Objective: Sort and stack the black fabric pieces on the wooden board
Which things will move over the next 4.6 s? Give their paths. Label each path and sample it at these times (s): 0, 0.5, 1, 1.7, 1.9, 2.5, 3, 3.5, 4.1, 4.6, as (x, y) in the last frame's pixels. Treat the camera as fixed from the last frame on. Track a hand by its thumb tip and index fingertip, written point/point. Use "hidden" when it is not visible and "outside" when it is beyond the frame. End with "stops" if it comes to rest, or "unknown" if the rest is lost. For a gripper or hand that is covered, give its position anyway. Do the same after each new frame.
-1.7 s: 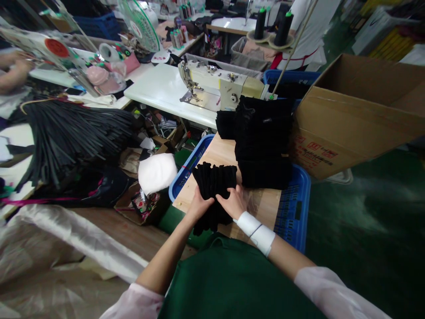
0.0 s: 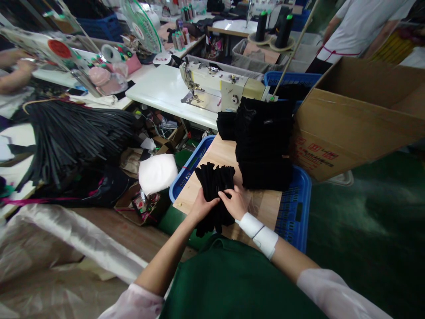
stack of black fabric pieces: (214, 194) (214, 196) (213, 196) (213, 197) (214, 196) (213, 197) (212, 196) (212, 197) (213, 197) (196, 199)
left hand: (218, 198)/(208, 185) (216, 198)/(206, 185) (215, 198)/(208, 187) (210, 201)/(203, 187) (215, 201)/(204, 185) (207, 199)/(207, 192) (210, 199)/(210, 194) (210, 200)/(209, 193) (212, 202)/(211, 193) (208, 198)/(198, 185)
right hand: (220, 193)/(222, 194) (224, 191)/(226, 195) (232, 196)/(226, 195) (228, 193)/(226, 194) (222, 193)/(225, 194) (233, 199)/(227, 199) (212, 204)/(219, 200) (218, 199)/(219, 202) (218, 199)/(218, 199) (232, 193)/(231, 192)

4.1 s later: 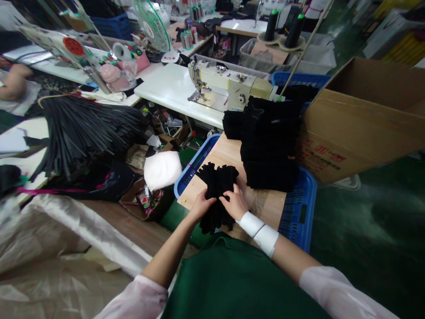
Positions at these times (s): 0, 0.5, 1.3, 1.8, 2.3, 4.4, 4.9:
stack of black fabric pieces: (216, 195) (200, 195) (201, 199) (203, 202) (205, 191) (226, 201) (228, 208)
stack of black fabric pieces with label: hidden (236, 187) (253, 191) (222, 190) (208, 183) (220, 151) (220, 151)
left hand: (216, 199)/(215, 190) (212, 195)/(202, 182) unknown
right hand: (222, 196)/(222, 197) (236, 191)/(236, 190) (255, 182)/(264, 166) (242, 210)/(220, 196) (232, 195)/(220, 181) (246, 192)/(241, 189) (253, 208)/(239, 197)

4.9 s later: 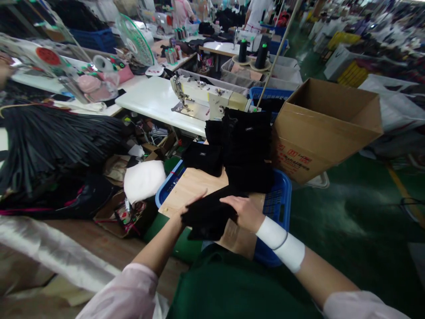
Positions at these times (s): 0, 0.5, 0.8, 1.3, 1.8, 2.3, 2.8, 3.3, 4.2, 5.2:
left hand: (207, 193)/(211, 197) (210, 208)/(212, 205) (211, 212)/(212, 209) (216, 215)/(213, 207) (213, 215)/(212, 207) (213, 215)/(212, 207) (219, 215)/(214, 205) (219, 213)/(215, 204) (213, 209)/(214, 205) (213, 213)/(213, 207)
right hand: (231, 211)/(219, 202) (211, 216)/(209, 205) (216, 215)/(215, 207) (221, 213)/(217, 208) (220, 210)/(217, 210) (221, 209)/(220, 209) (218, 209)/(219, 210) (225, 208)/(221, 210) (223, 204)/(224, 212) (227, 205)/(226, 207)

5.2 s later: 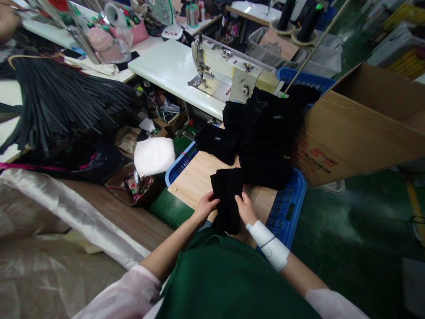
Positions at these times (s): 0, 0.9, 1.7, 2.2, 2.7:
stack of black fabric pieces: (227, 200) (227, 196) (215, 138) (224, 135) (224, 135)
left hand: (222, 201)/(222, 194) (225, 208)/(229, 196) (209, 213)/(209, 209) (244, 219)/(237, 215) unknown

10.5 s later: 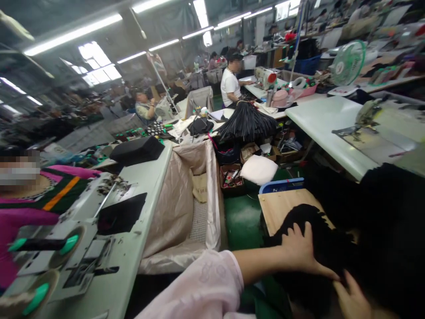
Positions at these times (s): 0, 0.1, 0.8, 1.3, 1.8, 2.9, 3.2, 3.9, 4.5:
thick bundle of black fabric pieces: (312, 253) (298, 251) (309, 243) (308, 243) stops
left hand: (340, 282)/(304, 219) (330, 273)/(300, 217) (328, 263)/(299, 212) (317, 254)/(297, 210) (316, 254)/(297, 209) (309, 247)/(293, 208) (310, 248)/(294, 208) (312, 249)/(294, 208) (310, 243)/(296, 205)

